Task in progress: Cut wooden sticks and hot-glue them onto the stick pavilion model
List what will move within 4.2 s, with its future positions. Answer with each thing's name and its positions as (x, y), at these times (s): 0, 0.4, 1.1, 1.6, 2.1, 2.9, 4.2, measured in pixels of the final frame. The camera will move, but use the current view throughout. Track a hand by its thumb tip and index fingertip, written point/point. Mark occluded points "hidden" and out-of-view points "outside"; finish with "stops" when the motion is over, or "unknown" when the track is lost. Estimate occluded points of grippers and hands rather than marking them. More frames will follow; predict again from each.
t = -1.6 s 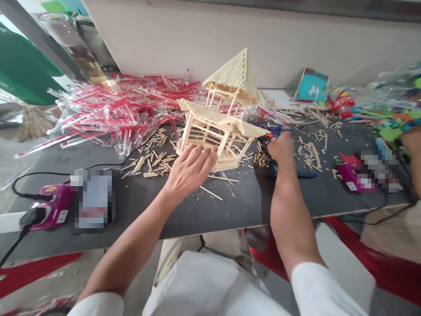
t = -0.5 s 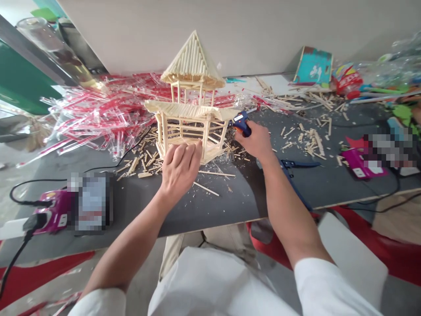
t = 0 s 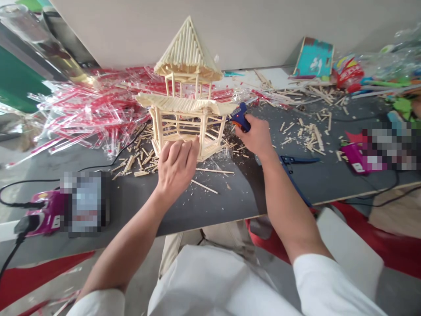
left hand: (190, 155)/(201, 138) (190, 157)/(202, 138) (190, 156)/(202, 139) (189, 157)/(202, 139) (189, 158)/(202, 139) (194, 157)/(198, 141) (177, 151)/(192, 134)

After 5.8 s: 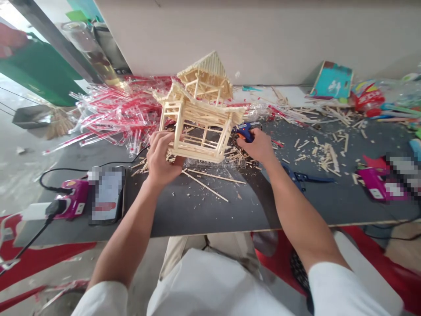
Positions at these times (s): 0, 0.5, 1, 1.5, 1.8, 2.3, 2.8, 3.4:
wooden stick pavilion model: (199, 110) (207, 115) (215, 120) (213, 118) (212, 118) (213, 117) (211, 116) (207, 116)
blue hot glue gun: (245, 131) (241, 133) (247, 143) (248, 142) (248, 142) (248, 142) (247, 141) (246, 138)
right hand: (237, 141)/(245, 139) (236, 145)/(243, 148) (237, 147)/(237, 143) (238, 145)/(240, 144) (239, 146)/(240, 144) (239, 145)/(238, 142) (239, 145)/(241, 146) (234, 144)/(243, 142)

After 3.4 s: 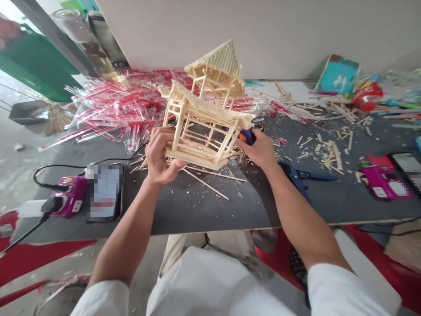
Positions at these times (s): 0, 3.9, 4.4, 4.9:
wooden stick pavilion model: (208, 110) hidden (197, 118) (203, 100)
right hand: (236, 141)/(245, 139) (236, 143)/(242, 141) (226, 145)/(231, 153) (248, 125)/(244, 132)

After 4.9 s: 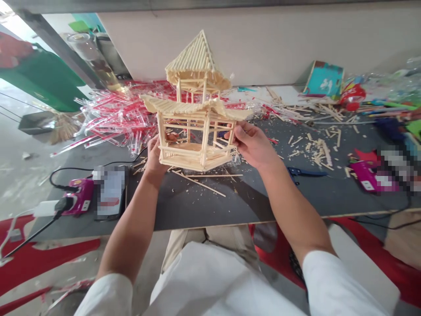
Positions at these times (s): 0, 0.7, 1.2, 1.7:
wooden stick pavilion model: (197, 107) (181, 121) (171, 108) (173, 108)
left hand: (164, 133)/(170, 141) (186, 139)/(188, 144) unknown
right hand: (235, 127)/(234, 133) (209, 138)/(205, 124) (221, 130)/(217, 118) (237, 136)/(241, 129)

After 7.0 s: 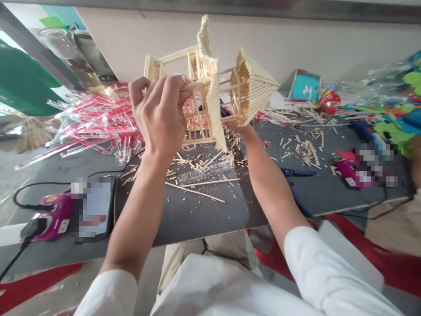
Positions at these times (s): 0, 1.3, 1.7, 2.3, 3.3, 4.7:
wooden stick pavilion model: (209, 90) (209, 88) (210, 87) (207, 83) (159, 43) (186, 66)
blue hot glue gun: hidden hidden hidden (227, 114) (216, 121) (214, 119)
left hand: (185, 90)/(187, 91) (186, 89)/(187, 93) (180, 86)/(185, 86) (173, 79)/(178, 82) (140, 86)/(145, 80) (164, 102)/(169, 90)

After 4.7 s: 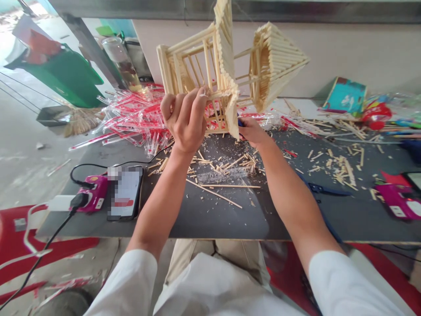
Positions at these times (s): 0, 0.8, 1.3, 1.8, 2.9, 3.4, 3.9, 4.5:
wooden stick pavilion model: (227, 72) (228, 73) (229, 74) (224, 70) hidden (206, 87) (210, 110) (211, 112)
blue hot glue gun: (241, 124) (241, 124) (241, 122) (242, 117) (255, 136) (253, 139) stops
left hand: (201, 104)/(204, 94) (201, 100)/(202, 94) (206, 98)/(198, 103) (194, 97)/(190, 96) unknown
right hand: (228, 128)/(234, 129) (228, 129)/(234, 129) (228, 129)/(235, 128) (228, 126)/(238, 126) (249, 146)/(253, 145) (228, 147)/(227, 140) (219, 144)/(224, 155) (224, 142)/(227, 150)

